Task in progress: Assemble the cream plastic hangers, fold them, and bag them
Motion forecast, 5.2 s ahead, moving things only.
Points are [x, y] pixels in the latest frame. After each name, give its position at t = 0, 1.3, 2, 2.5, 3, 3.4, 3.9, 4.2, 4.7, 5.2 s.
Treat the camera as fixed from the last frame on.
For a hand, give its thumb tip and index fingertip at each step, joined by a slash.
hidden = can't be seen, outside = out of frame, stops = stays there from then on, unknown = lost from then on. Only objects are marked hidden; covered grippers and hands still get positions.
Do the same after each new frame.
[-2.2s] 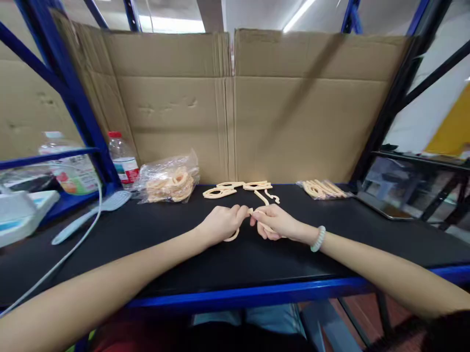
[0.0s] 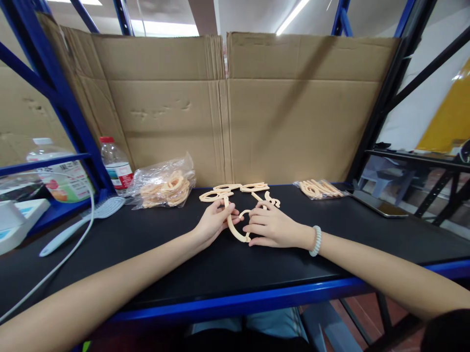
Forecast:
cream plastic hanger arm: [231, 226] [225, 219] [226, 215] [231, 206] [235, 203] stops
cream plastic hanger hook: [247, 217] [257, 230] [259, 224] [252, 200] [249, 202] stops
left hand: [234, 205]/[231, 206] [243, 231]/[243, 234] [242, 229]/[242, 236] [235, 216]/[242, 219] [241, 223]/[244, 218] [241, 223]/[243, 214] [241, 223]/[243, 213] [241, 223]/[243, 214] [239, 221]/[242, 207] [215, 204]/[212, 200]
right hand: [250, 244]/[247, 234] [251, 236]/[254, 233] [252, 229]/[258, 229] [253, 210]/[250, 210] [252, 211]/[248, 212] [263, 211]/[255, 206] [265, 204]/[260, 203] [273, 205]/[269, 206] [272, 203]/[269, 202] [255, 225]/[250, 227]

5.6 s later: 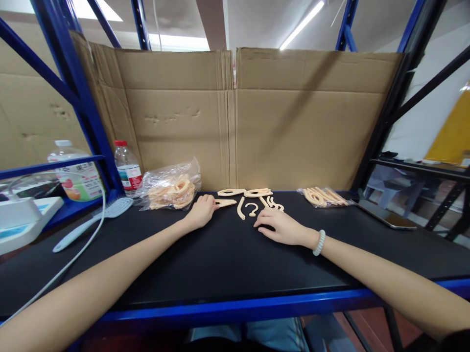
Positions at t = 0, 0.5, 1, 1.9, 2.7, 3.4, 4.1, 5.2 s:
cream folding hanger: [220, 203] [251, 216] [246, 221] [243, 237] [237, 251] [230, 234] [238, 232] [244, 225]
small cream hanger end piece: hidden hidden hidden [279, 208] [275, 230] [282, 186] [279, 200] hidden
left hand: [217, 205]/[214, 207] [248, 225]/[249, 220] [242, 217]/[245, 215] [254, 222]/[249, 222] [252, 229]/[245, 243] [250, 217]/[249, 224] [242, 216]/[248, 212] [247, 216]/[250, 217]
right hand: [261, 229]/[256, 230] [260, 212]/[262, 217] [256, 226]/[256, 223] [260, 217]/[264, 214] [261, 226]/[260, 237] [277, 200]/[272, 192] [279, 201]/[274, 196] [251, 245]/[251, 233]

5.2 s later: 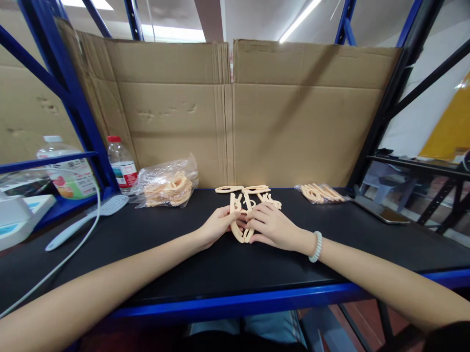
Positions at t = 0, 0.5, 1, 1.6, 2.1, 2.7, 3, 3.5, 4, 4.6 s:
cream folding hanger: [242, 221] [239, 217] [237, 217] [229, 211] [231, 213] [231, 213] [231, 214] [236, 220] [236, 218] [233, 220]
cream plastic hanger arm: [250, 214] [263, 209] [264, 209] [269, 194] [260, 201] stops
cream plastic hanger hook: hidden [244, 211] [245, 212] [238, 206] [239, 207] [240, 207] [240, 208] [247, 216] [248, 225] [239, 235]
left hand: [245, 212]/[247, 213] [238, 208]/[242, 210] [238, 208]/[243, 210] [230, 203]/[231, 208] [232, 203]/[232, 209] [231, 204]/[233, 209] [233, 204]/[235, 209] [244, 210]/[242, 213] [244, 213]/[244, 214] [240, 214]/[243, 209]
right hand: [248, 241]/[249, 229] [252, 227]/[252, 223] [258, 223]/[255, 229] [271, 199]/[265, 202] [259, 209]/[255, 210] [259, 212]/[257, 211] [260, 211]/[257, 213] [251, 229]/[249, 233] [251, 220]/[240, 208] [254, 209]/[252, 214]

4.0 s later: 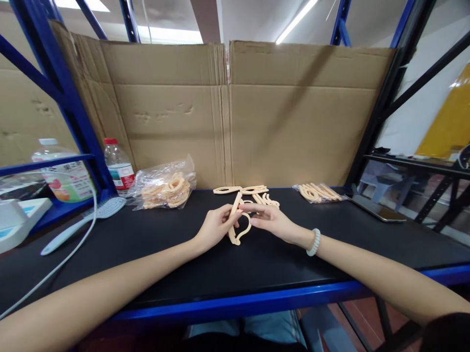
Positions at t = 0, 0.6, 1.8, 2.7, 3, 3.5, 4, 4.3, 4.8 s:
cream folding hanger: [234, 219] [231, 221] [224, 234] [233, 223] [233, 225] [237, 216] [229, 217] [227, 219] [221, 209]
small cream hanger end piece: hidden [262, 226] [270, 217] [276, 198] hidden hidden hidden hidden hidden
cream plastic hanger hook: [246, 226] [237, 236] [231, 234] [248, 219] [245, 220] [256, 221] [253, 228] [255, 227] [257, 211]
left hand: [242, 214]/[242, 215] [238, 215]/[241, 210] [241, 210]/[239, 223] [233, 205]/[231, 210] [237, 205]/[232, 211] [237, 212]/[240, 197] [249, 229]/[244, 231] [249, 231]/[243, 235] [241, 223]/[242, 221]
right hand: [249, 221]/[238, 209] [252, 210]/[250, 214] [264, 200]/[263, 210] [278, 197]/[266, 195] [251, 245]/[244, 235] [254, 228]/[254, 225] [252, 231]/[255, 231] [251, 234]/[253, 235] [254, 216]/[253, 217]

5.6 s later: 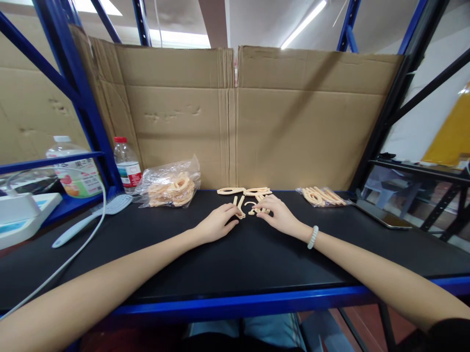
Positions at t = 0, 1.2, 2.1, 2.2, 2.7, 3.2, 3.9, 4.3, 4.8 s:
cream folding hanger: [231, 191] [231, 191] [231, 191] [231, 191] [231, 191] [231, 191] [232, 189] [233, 184] [254, 225]
left hand: [238, 221]/[243, 218] [241, 226]/[248, 219] [240, 225]/[247, 218] [240, 224]/[247, 216] [229, 217]/[231, 219] [223, 197]/[227, 201] [231, 194]/[227, 194] [230, 193]/[226, 191] [250, 223]/[249, 210]
right hand: [257, 214]/[253, 210] [267, 206]/[260, 202] [275, 212]/[270, 204] [275, 208]/[272, 201] [282, 200]/[280, 200] [276, 204]/[275, 206] [277, 203]/[273, 204] [272, 203]/[267, 196] [254, 223]/[255, 225]

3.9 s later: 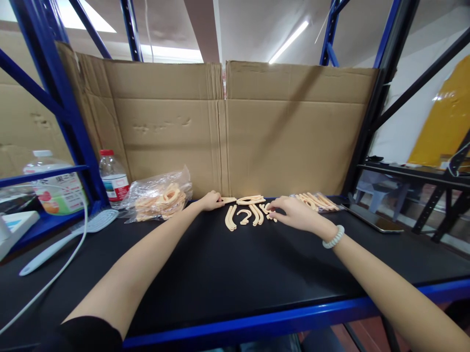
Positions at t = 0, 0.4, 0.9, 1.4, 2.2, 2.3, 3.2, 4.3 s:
cream folding hanger: [224, 200] [222, 197] [241, 243] [239, 237] [237, 231] [234, 234] [235, 247] [210, 293]
small cream hanger end piece: hidden hidden hidden hidden [249, 223] [255, 209] [273, 232] [268, 250]
left hand: [225, 204]/[220, 204] [222, 203]/[218, 202] [242, 236]/[242, 222] [239, 231]/[242, 226] [229, 220]/[231, 224] [229, 220]/[230, 223] [241, 233]/[244, 232] [243, 239]/[239, 248]
right hand: [271, 213]/[267, 214] [265, 213]/[260, 206] [246, 236]/[248, 237] [251, 233]/[250, 225] [260, 221]/[262, 225] [261, 218]/[265, 220] [251, 232]/[255, 231] [251, 241]/[252, 248]

